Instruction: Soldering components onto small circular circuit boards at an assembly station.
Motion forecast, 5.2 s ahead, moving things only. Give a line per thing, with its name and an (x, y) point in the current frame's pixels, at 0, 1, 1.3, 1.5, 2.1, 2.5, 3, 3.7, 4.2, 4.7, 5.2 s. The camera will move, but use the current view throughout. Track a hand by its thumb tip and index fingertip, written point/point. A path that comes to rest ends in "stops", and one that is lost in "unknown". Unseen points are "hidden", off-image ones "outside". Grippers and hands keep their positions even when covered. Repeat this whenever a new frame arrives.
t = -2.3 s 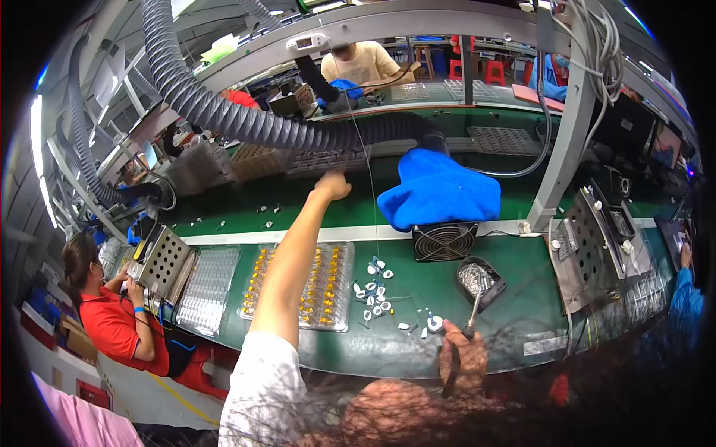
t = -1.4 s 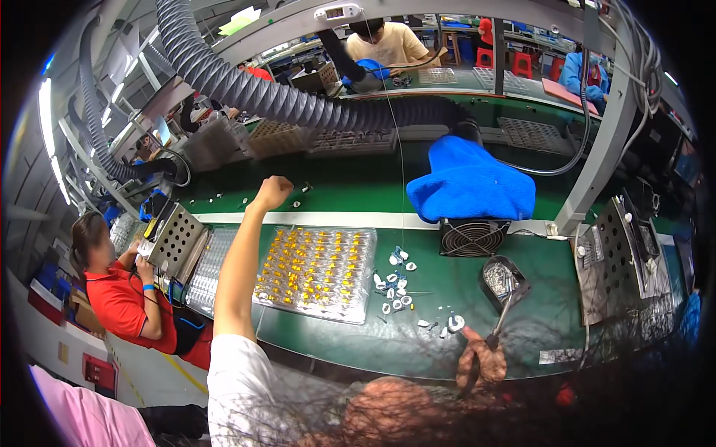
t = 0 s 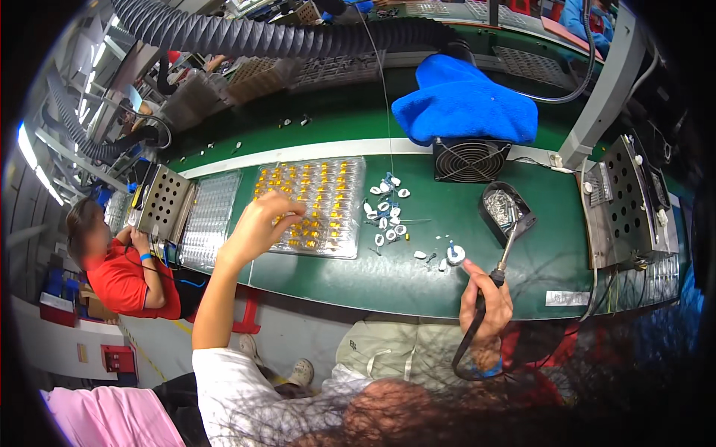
soldering iron: (497, 276) (500, 306) (479, 314) (473, 311) (470, 310) (474, 311) (479, 311) (469, 310) (469, 310) (469, 309) (515, 279)
small circuit board with white shell: (453, 251) (453, 251) (453, 251) (453, 251) (453, 251) (453, 251) (457, 251) (460, 247) (464, 243) (469, 239) (462, 240)
small yellow battery: (303, 215) (461, 228) (464, 234) (465, 233) (465, 229) (467, 228) (468, 230) (470, 230) (473, 230) (474, 231) (462, 237)
left hand: (297, 219)/(302, 210) (438, 231)/(446, 223) (444, 243)/(452, 241) (447, 244)/(455, 244) (447, 248)/(456, 245) (446, 248)/(455, 246) (447, 256)/(453, 247) (445, 255)/(454, 246) stops
right hand: (472, 281)/(476, 274) (474, 321)/(500, 291) (466, 316)/(487, 302) (460, 313)/(481, 301) (456, 316)/(476, 300) (458, 317)/(481, 300) (463, 317)/(486, 301) (455, 316)/(476, 300) (455, 316)/(477, 301) (456, 314)/(476, 297) (498, 279)/(516, 252)

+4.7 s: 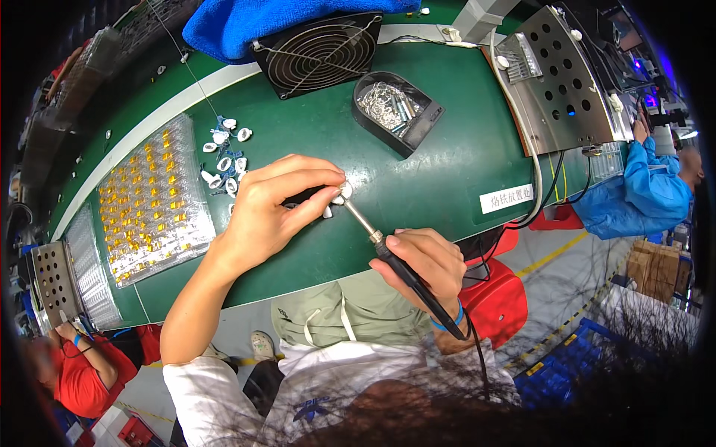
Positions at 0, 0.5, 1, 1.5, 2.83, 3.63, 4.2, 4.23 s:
soldering iron: (385, 251) (433, 193) (415, 197) (417, 199) (395, 198) (398, 198) (409, 253) (409, 254)
small circuit board with white shell: (338, 197) (315, 224) (93, 74) (93, 74) (93, 74) (93, 74) hidden hidden
small circuit board with white shell: hidden hidden (104, 133) (125, 126) (327, 199) stops
small yellow battery: (339, 187) (318, 208) (128, 53) (128, 53) (128, 53) hidden hidden hidden
small yellow battery: hidden hidden hidden hidden (130, 164) (117, 193) (315, 158) (317, 160)
left hand: (330, 194)/(338, 180) (333, 198)/(341, 182) (170, 93)/(168, 85) (118, 128)/(119, 120) (127, 172)/(127, 159) (116, 201)/(115, 187) (313, 169)/(320, 143) (315, 172)/(321, 145)
right hand: (370, 258)/(388, 237) (409, 196)/(425, 160) (391, 203)/(408, 172) (393, 203)/(408, 175) (358, 216)/(358, 195) (360, 215)/(365, 193) (382, 268)/(410, 229) (383, 268)/(409, 231)

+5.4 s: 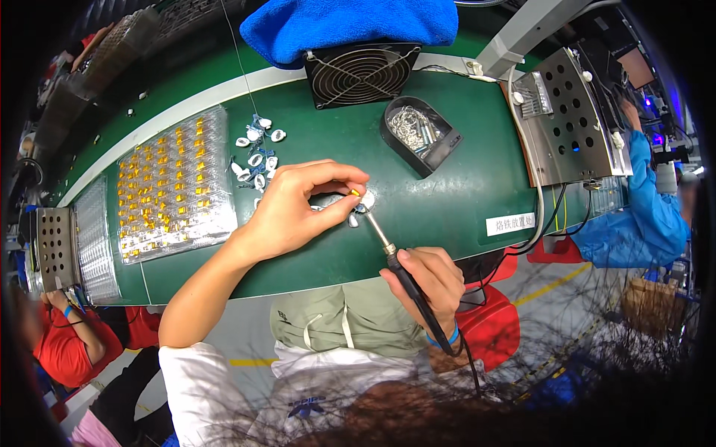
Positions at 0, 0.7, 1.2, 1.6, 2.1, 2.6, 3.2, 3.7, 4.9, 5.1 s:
soldering iron: (396, 264) (410, 264) (399, 265) (398, 265) (397, 265) (404, 265) (448, 193) (412, 220) (394, 214) (395, 214)
small circuit board with white shell: (360, 207) (360, 206) (360, 206) (360, 207) (359, 207) (359, 207) (319, 172) (237, 59) hidden hidden
small circuit board with white shell: hidden hidden hidden hidden hidden hidden hidden (179, 82) (353, 209) (353, 204)
small yellow battery: (355, 192) (355, 194) (355, 198) (354, 198) (354, 199) (355, 198) (301, 160) (225, 59) hidden hidden
right hand: (384, 271)/(402, 251) (393, 271)/(415, 250) (384, 273)/(403, 254) (383, 271)/(401, 253) (382, 273)/(402, 252) (387, 272)/(410, 251) (426, 198)/(442, 167) (386, 220)/(400, 192) (372, 233)/(365, 209) (373, 229)/(365, 207)

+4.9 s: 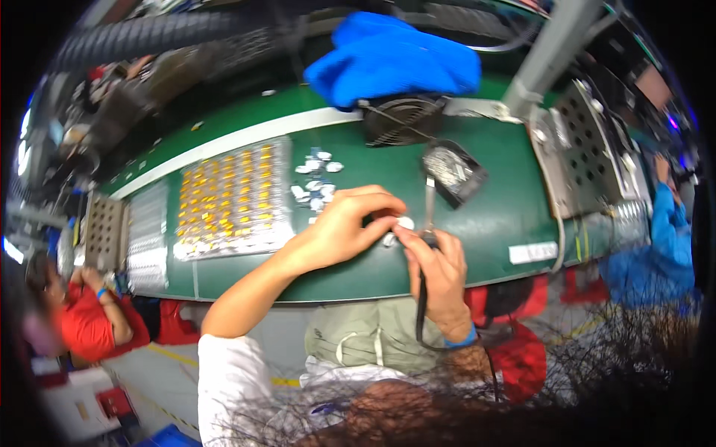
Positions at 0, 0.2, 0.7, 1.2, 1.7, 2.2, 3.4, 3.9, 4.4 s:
soldering iron: (428, 239) (429, 239) (439, 241) (460, 264) (436, 283) (428, 284) (437, 284) (431, 284) (430, 284)
small yellow battery: hidden hidden (205, 195) (361, 200) (395, 215) (394, 218) (396, 223) stops
left hand: (391, 222)/(399, 209) (309, 193)/(315, 180) (202, 197)/(202, 183) (359, 209)/(367, 183) (391, 224)/(398, 206) (394, 226)/(400, 208) (389, 231)/(400, 205) stops
right hand: (409, 257)/(404, 233) (410, 253)/(404, 231) (409, 252)/(414, 230) (428, 273)/(443, 249) (422, 288)/(441, 269) (415, 292)/(432, 272) (421, 293)/(442, 271) (416, 291)/(433, 272) (417, 292)/(435, 272)

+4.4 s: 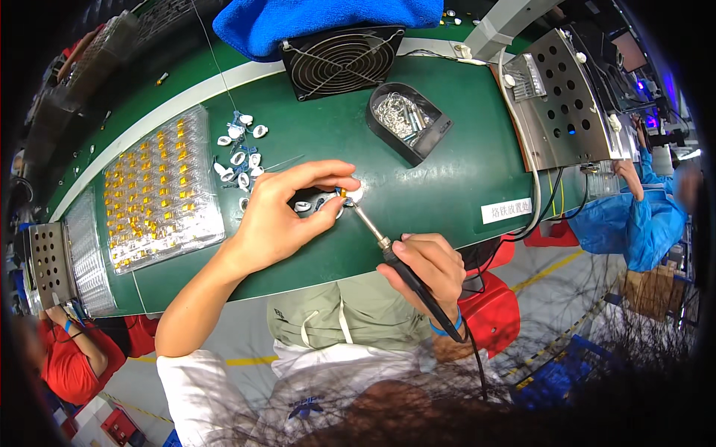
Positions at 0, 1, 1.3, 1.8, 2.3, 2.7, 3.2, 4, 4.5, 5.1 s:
soldering iron: (392, 257) (401, 220) (390, 225) (392, 221) (400, 203) (397, 218) (402, 217) (382, 204) (398, 200) (400, 202)
small circuit board with white shell: (348, 201) (165, 69) (191, 57) (191, 57) (191, 57) (191, 57) (191, 57) (191, 57) hidden hidden
small circuit board with white shell: hidden hidden hidden hidden (112, 106) (264, 175) (335, 200) (335, 194) (343, 195) (347, 197)
small yellow battery: (342, 192) (160, 74) (185, 61) (185, 61) (185, 61) (185, 61) (185, 61) (185, 61) hidden hidden
small yellow battery: hidden hidden hidden hidden hidden hidden hidden hidden (142, 190) (159, 188)
left hand: (334, 202)/(346, 168) (156, 85)/(158, 69) (99, 144)/(100, 139) (107, 143)/(107, 139) (112, 111)/(111, 99) (250, 176)/(254, 145) (322, 202)/(329, 177) (311, 185)/(322, 166) (140, 200)/(138, 180) (155, 197)/(159, 183)
right hand: (377, 267)/(395, 244) (379, 232)/(401, 205) (370, 232)/(393, 209) (373, 229)/(395, 204) (382, 218)/(399, 191) (377, 224)/(402, 199) (378, 226)/(406, 197) (357, 223)/(347, 204) (355, 222)/(362, 195) (354, 226)/(366, 196)

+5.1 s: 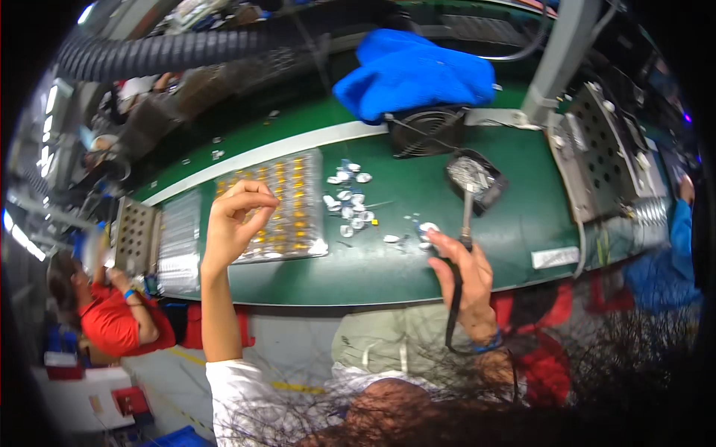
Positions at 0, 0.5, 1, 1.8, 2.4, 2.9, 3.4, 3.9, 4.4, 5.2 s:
soldering iron: (465, 242) (469, 286) (456, 282) (455, 282) (471, 281) (457, 281) stops
small yellow battery: (275, 203) (419, 222) (422, 228) stops
left hand: (270, 210)/(276, 199) (415, 224)/(421, 218) (412, 230)/(422, 225) unknown
right hand: (428, 261)/(440, 234) (451, 294)/(469, 265) (438, 289)/(461, 269) (437, 291)/(459, 271) (455, 290)/(474, 266) (442, 290)/(461, 268) (439, 292)/(459, 268) (443, 290)/(463, 268) (445, 289)/(465, 265) (440, 291)/(459, 267)

